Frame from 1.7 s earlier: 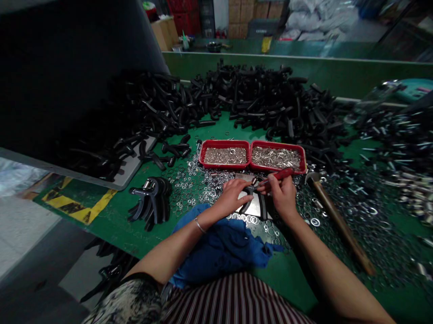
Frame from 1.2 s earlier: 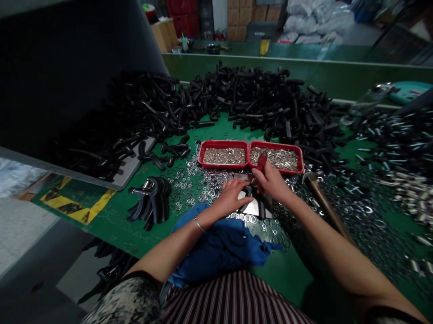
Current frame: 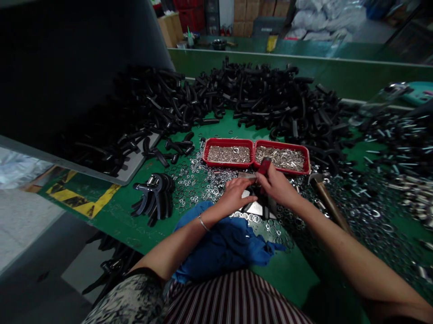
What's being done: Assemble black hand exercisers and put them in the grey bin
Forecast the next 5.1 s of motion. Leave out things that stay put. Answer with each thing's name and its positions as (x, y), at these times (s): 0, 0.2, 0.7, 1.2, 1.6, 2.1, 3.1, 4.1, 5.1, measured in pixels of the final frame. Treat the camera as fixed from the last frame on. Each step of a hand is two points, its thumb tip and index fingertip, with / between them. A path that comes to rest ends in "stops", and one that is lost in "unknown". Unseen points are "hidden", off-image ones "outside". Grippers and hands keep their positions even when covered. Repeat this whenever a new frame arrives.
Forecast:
red-handled tool: (264, 167) (277, 160) (277, 178) (285, 173) (285, 174) (261, 172) (274, 180) hidden hidden
left hand: (257, 199)/(255, 183) (257, 199)/(256, 183) (257, 199)/(255, 183) (257, 199)/(255, 183) (257, 198)/(255, 183) (257, 198)/(256, 183) (257, 199)/(256, 185) (224, 155)/(224, 155) (223, 147)/(225, 146)
right hand: (256, 174)/(258, 172) (271, 162)/(267, 170) (266, 179)/(270, 178) (275, 175)/(276, 175) (275, 176)/(274, 178) (255, 179)/(256, 174) (265, 183)/(268, 183) (249, 157)/(250, 161) (251, 152)/(249, 152)

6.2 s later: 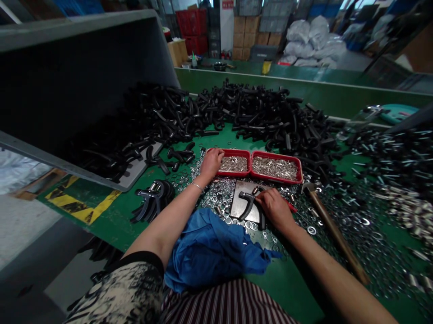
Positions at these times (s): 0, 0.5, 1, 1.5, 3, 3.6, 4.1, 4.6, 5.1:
wooden-handled hammer: (332, 229) (332, 229) (332, 229) (332, 229) (322, 210) (294, 210) (278, 210) (301, 224) (298, 223)
left hand: (222, 153)/(224, 154) (255, 195)/(253, 195) (257, 198)/(254, 198) (249, 199)/(255, 194) (228, 156)/(230, 157) (241, 182)/(242, 181) (256, 183)/(258, 186) (261, 185)/(261, 187) (263, 187)/(261, 189)
right hand: (257, 200)/(258, 201) (257, 200)/(257, 199) (265, 195)/(265, 197) (275, 209)/(275, 209) (321, 212)/(326, 212) (285, 216)/(282, 214) (277, 217)/(282, 226) (298, 221)/(289, 223) (297, 223)/(289, 225)

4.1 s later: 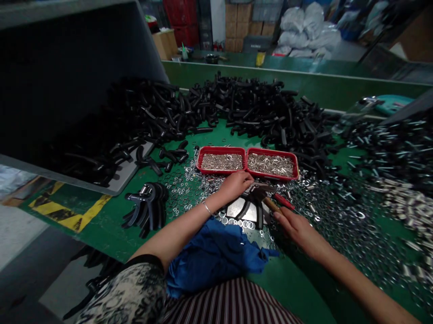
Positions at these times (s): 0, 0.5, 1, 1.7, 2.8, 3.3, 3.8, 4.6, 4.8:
black hand exerciser: (252, 200) (254, 199) (254, 200) (258, 202) (227, 213) (137, 207) hidden hidden hidden
wooden-handled hammer: (275, 209) (299, 221) (296, 221) (283, 195) hidden hidden hidden hidden hidden
stack of black hand exercisers: (147, 206) (147, 206) (147, 206) (147, 206) (147, 206) (147, 206) (142, 214) (132, 239) (141, 237)
left hand: (252, 181)/(254, 183) (257, 183)/(257, 184) (259, 185)/(257, 186) (254, 208)/(256, 202) (214, 221)/(211, 215) (125, 217)/(122, 211) (125, 203)/(136, 213) (120, 272)/(132, 242) (136, 272)/(150, 249)
right hand: (274, 216)/(279, 224) (295, 218)/(286, 220) (294, 221)/(286, 222) (281, 199)/(286, 208) unknown

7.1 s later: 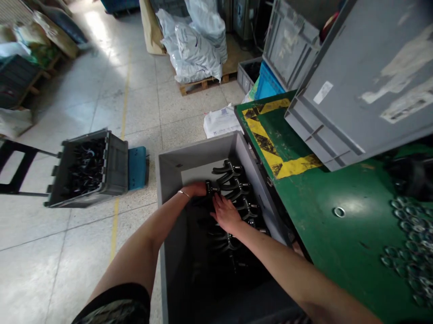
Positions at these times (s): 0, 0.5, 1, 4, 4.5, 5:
right hand: (212, 214)/(211, 199) (215, 234)/(212, 222) outside unknown

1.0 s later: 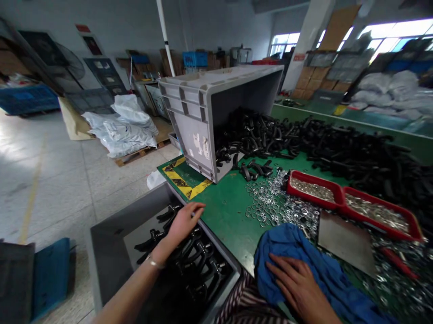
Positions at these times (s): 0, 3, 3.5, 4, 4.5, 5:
black plastic handle piece: hidden hidden hidden (339, 233) (367, 253) (387, 251)
small silver metal sleeve: hidden hidden (402, 253) (382, 246) (367, 233) (372, 221)
right hand: (278, 279)/(267, 262) (392, 273)/(360, 265) (411, 256)/(382, 246) (382, 243)/(376, 245) (404, 265)/(395, 262) (406, 279)/(397, 279)

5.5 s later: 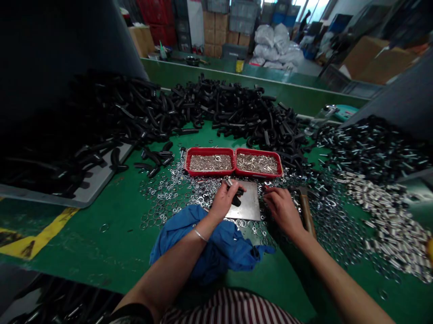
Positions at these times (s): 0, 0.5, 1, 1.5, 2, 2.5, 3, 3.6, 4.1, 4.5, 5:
black plastic handle piece: (236, 196) (235, 199) (242, 206) (239, 198) (236, 198) (235, 203) (235, 193) (241, 198) (241, 200) (251, 203) (253, 183)
small silver metal sleeve: (229, 183) (232, 187) (241, 195) (229, 177) (228, 178) (234, 179) (237, 181) (244, 190) (238, 193) (248, 195) (253, 194)
black-tipped metal pin: hidden hidden hidden hidden (251, 188) (248, 196) (246, 196) (249, 198) (247, 203) (260, 211) hidden
left hand: (237, 182)/(240, 185) (240, 187)/(240, 187) (249, 198)/(249, 199) (237, 179)/(239, 184) (236, 180)/(241, 184) (243, 181)/(244, 186) (243, 184)/(240, 188) (248, 191)/(248, 189) (243, 190)/(244, 192) (257, 196)/(255, 197) (257, 188)/(256, 187)
right hand: (264, 199)/(263, 200) (246, 196)/(244, 195) (249, 199)/(243, 209) (314, 185)/(308, 185) (256, 191)/(257, 185) (251, 200)/(248, 195) (249, 190)/(244, 214) (251, 195)/(245, 216) (251, 202)/(248, 214) (265, 211)/(263, 215) (277, 220)/(272, 219)

